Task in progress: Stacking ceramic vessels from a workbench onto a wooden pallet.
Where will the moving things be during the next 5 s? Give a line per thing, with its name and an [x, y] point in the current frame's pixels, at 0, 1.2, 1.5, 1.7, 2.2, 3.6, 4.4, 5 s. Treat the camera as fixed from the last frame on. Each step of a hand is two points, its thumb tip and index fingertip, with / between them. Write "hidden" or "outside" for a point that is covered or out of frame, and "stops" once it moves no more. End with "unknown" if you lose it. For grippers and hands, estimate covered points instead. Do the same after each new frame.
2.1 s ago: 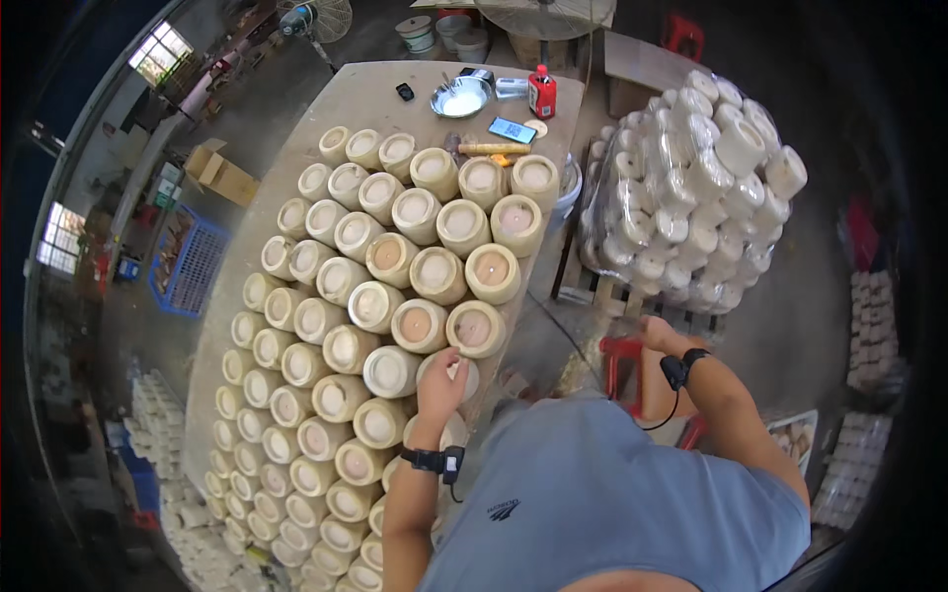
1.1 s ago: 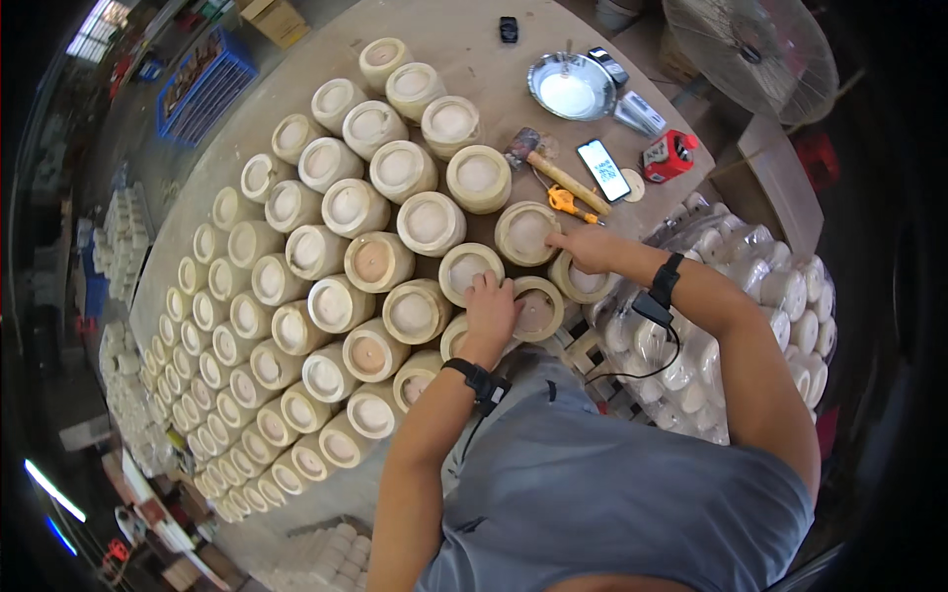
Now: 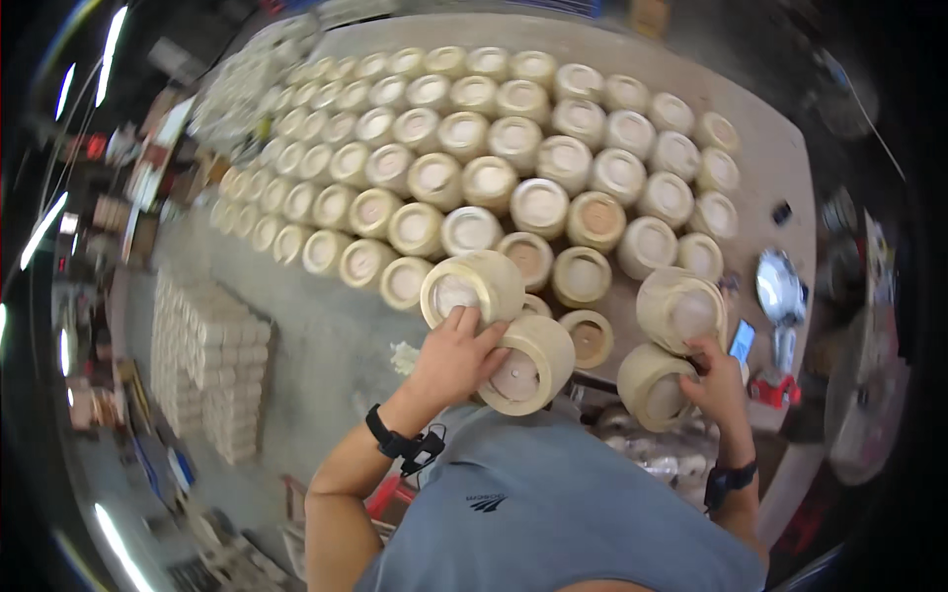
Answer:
cream ceramic vessel: [471, 292] [267, 484] [263, 508] [267, 513] [268, 540] outside outside [377, 581]
cream ceramic vessel with pink center: [526, 366] [256, 465] [241, 480] [240, 487] [238, 519] outside outside [361, 591]
cream ceramic vessel: [681, 311] [229, 368] [207, 401] [203, 417] [201, 464] [291, 591] [341, 582] [354, 572]
cream ceramic vessel: [658, 388] [235, 393] [206, 410] [201, 423] [200, 468] outside outside [343, 586]
left hand: [504, 355]/[509, 326] [268, 466]/[266, 468] [255, 488]/[256, 492] [255, 495]/[257, 499] [253, 524]/[257, 529] outside outside [368, 585]/[369, 583]
right hand: [685, 380]/[693, 346] [239, 363]/[231, 362] [212, 391]/[206, 393] [205, 407]/[201, 410] [200, 456]/[198, 458] [284, 588]/[285, 589] [334, 581]/[336, 581] [347, 572]/[349, 573]

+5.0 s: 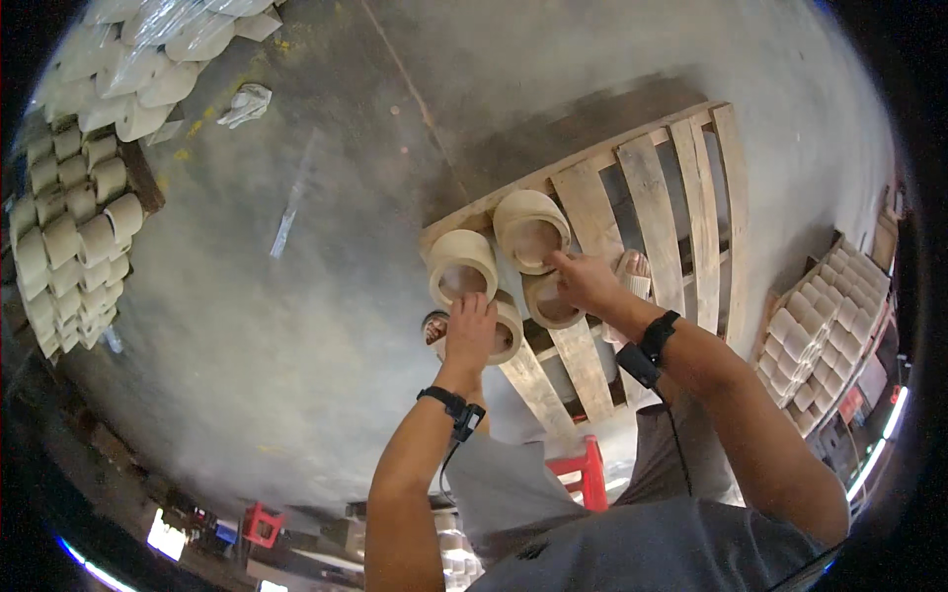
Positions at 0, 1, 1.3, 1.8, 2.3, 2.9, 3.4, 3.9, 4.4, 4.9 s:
cream ceramic vessel: [462, 268] [460, 267] [460, 267] [460, 267] [460, 271] [500, 284] [500, 284] [500, 284] [500, 284] hidden
left hand: [490, 320]/[488, 303] [479, 343]/[457, 320] [477, 344]/[459, 321] [477, 344]/[454, 321] [445, 293]/[417, 280] [438, 303]/[410, 297] [356, 438]/[358, 431] [354, 307]/[346, 305] [633, 447]/[615, 434] [734, 495]/[734, 480]
right hand: [564, 280]/[551, 262] [583, 306]/[585, 268] [575, 312]/[574, 274] [560, 254]/[575, 220] [564, 262]/[565, 225] [585, 281]/[593, 261] [693, 411]/[689, 401] [618, 556]/[605, 551] [624, 560]/[613, 558] [708, 512]/[701, 508]

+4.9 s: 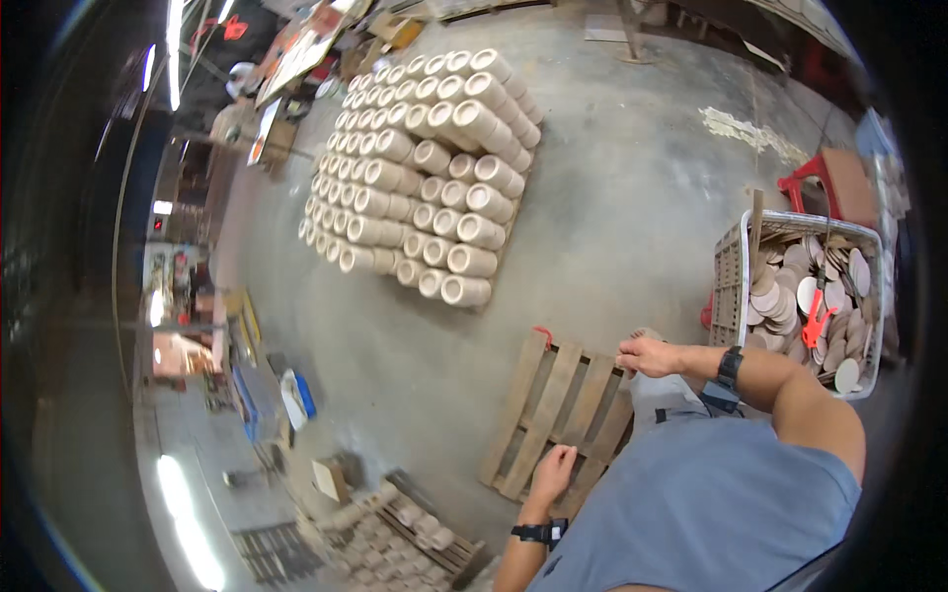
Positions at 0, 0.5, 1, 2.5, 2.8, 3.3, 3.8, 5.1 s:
left hand: [572, 448]/[568, 451] [542, 331]/[539, 337] [545, 223]/[540, 225] [765, 42]/[763, 45] [770, 18]/[766, 20] unknown
right hand: [619, 360]/[626, 367] [654, 264]/[666, 286] [647, 216]/[650, 223] [805, 120]/[803, 128] [832, 95]/[833, 101] unknown

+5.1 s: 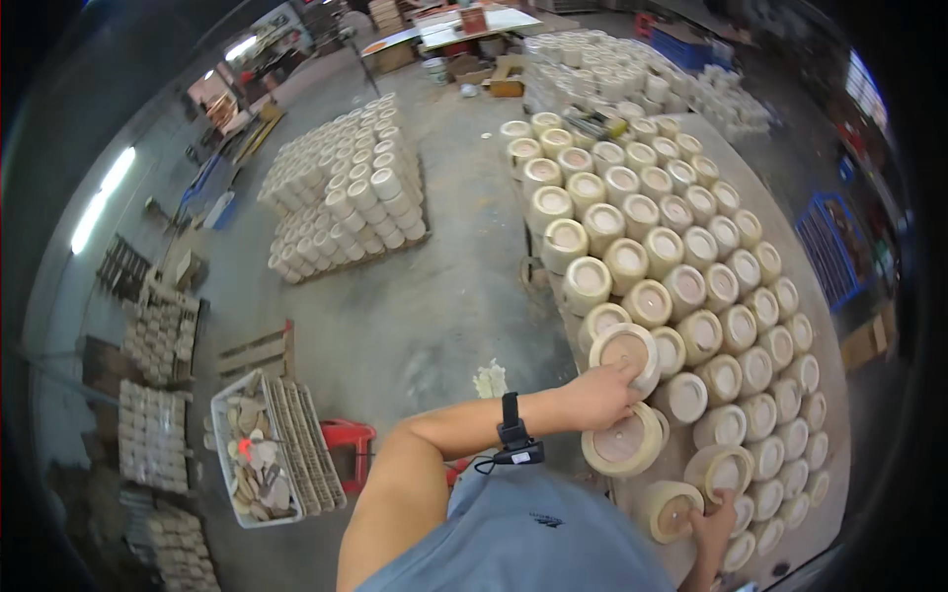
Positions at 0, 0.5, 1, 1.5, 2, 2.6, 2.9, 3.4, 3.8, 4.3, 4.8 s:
cream ceramic vessel with orange center: [624, 357] [404, 288] [296, 307] [258, 334] [218, 360] [191, 405] [194, 424] [202, 439] [208, 441] [224, 443] [232, 444]
cream ceramic vessel with pink center: [622, 440] [432, 337] [338, 308] [289, 313] [239, 340] [208, 384] [207, 405] [208, 426] [213, 428] [230, 434] [239, 440]
cream ceramic vessel: [720, 474] [572, 311] [403, 208] [314, 223] [243, 258] [197, 330] [195, 357] [192, 390] [198, 406] [221, 417] [234, 425]
cream ceramic vessel with orange center: [670, 511] [554, 373] [415, 250] [334, 243] [261, 268] [211, 327] [206, 355] [202, 390] [207, 405] [230, 415] [245, 424]
left hand: [627, 421]/[633, 406] [441, 332]/[438, 323] [335, 316]/[329, 316] [286, 326]/[284, 330] [242, 352]/[238, 356] [212, 403]/[210, 406] [215, 420]/[213, 423] [221, 433]/[223, 434] [228, 435]/[230, 436] [245, 439]/[246, 440] [254, 443]/[255, 444]
right hand: [696, 513]/[716, 494] [591, 360]/[603, 335] [433, 236]/[431, 222] [341, 231]/[336, 224] [265, 258]/[261, 253] [217, 326]/[213, 327] [211, 354]/[209, 355] [208, 385]/[208, 384] [213, 401]/[214, 400] [236, 411]/[236, 412] [251, 418]/[250, 419]

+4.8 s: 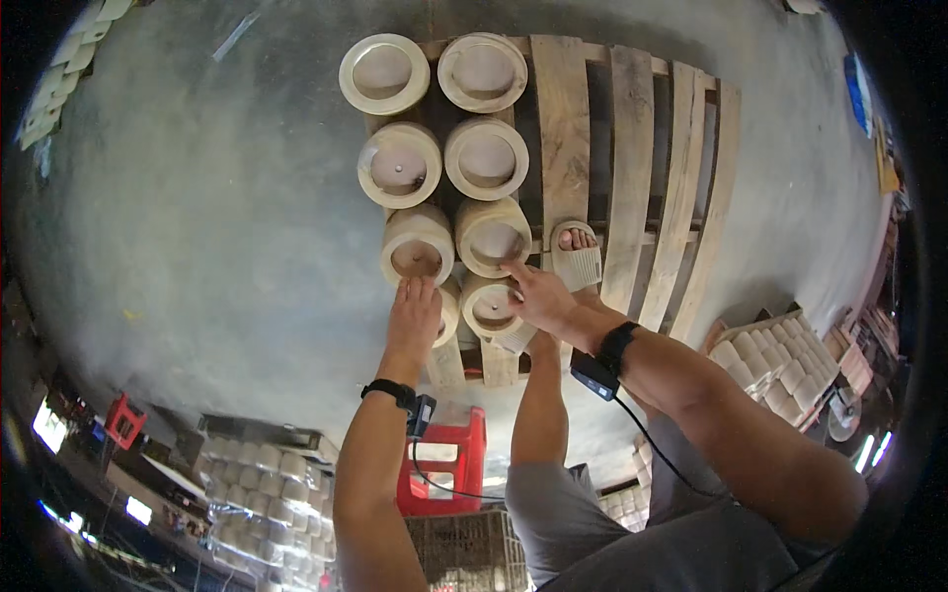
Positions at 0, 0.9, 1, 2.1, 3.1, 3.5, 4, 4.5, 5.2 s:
left hand: [436, 309]/[434, 294] [489, 392]/[474, 383] [496, 407]/[486, 398] [659, 465]/[647, 454] [592, 534]/[591, 527] [598, 525]/[601, 517] [516, 563]/[516, 560] [471, 576]/[470, 576] [463, 566]/[463, 564]
right hand: [512, 297]/[509, 270] [635, 278]/[631, 265] [676, 269]/[674, 259] [605, 212]/[601, 200] [551, 545]/[546, 537] [534, 560]/[530, 553] [483, 574]/[478, 570] [431, 574]/[431, 576] [434, 566]/[439, 566]

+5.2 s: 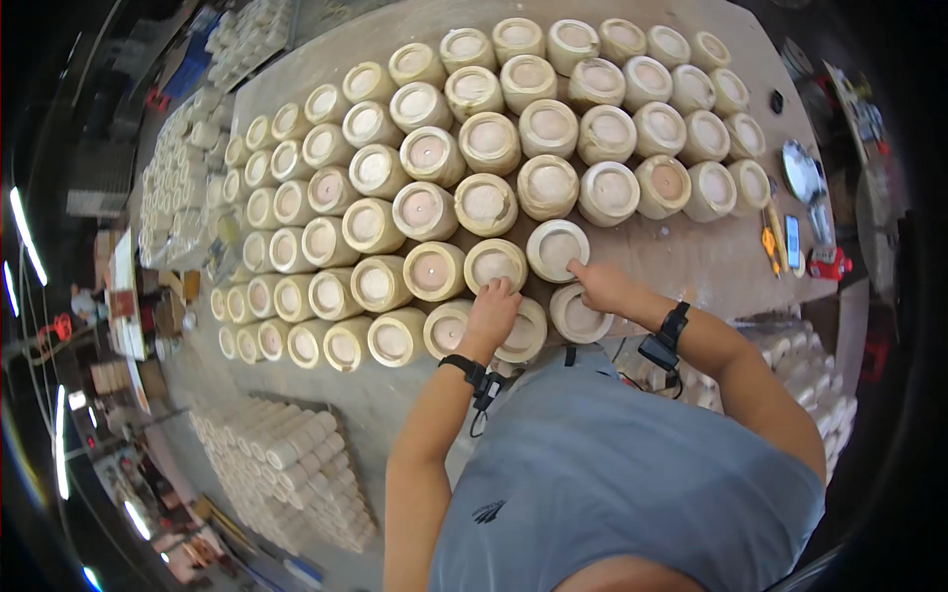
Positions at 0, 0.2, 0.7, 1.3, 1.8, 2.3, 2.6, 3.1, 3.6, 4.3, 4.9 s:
yellowish ceramic vessel: [495, 266] [494, 269] [497, 278] [346, 447] [372, 556] outside outside outside [497, 585] [508, 555] [517, 544]
cream ceramic vessel: [518, 329] [518, 329] [534, 340] [403, 474] [392, 542] [413, 573] [425, 575] [447, 583] [468, 582] [488, 566] [495, 555]
white ceramic vessel: [558, 250] [557, 251] [599, 262] [429, 357] [313, 447] [322, 535] [342, 559] outside outside [513, 575] [520, 556]
white ceramic vessel: [581, 312] [580, 312] [608, 327] [478, 413] [353, 459] [334, 524] [348, 546] [382, 586] outside [489, 576] [498, 560]
left hand: [512, 308]/[512, 303] [511, 308]/[510, 305] [520, 329]/[522, 317] [393, 458]/[386, 452] [385, 540]/[384, 539] [421, 580]/[423, 580] [433, 579]/[437, 579] [458, 586]/[464, 584] [479, 580]/[483, 578] [491, 559]/[493, 556] [497, 549]/[499, 546]
right hand: [589, 294]/[575, 272] [586, 292]/[575, 270] [622, 304]/[618, 274] [483, 375]/[461, 348] [327, 452]/[315, 446] [320, 527]/[316, 528] [337, 551]/[336, 554] [382, 591]/outside outside [494, 577]/[502, 576] [502, 562]/[509, 560]

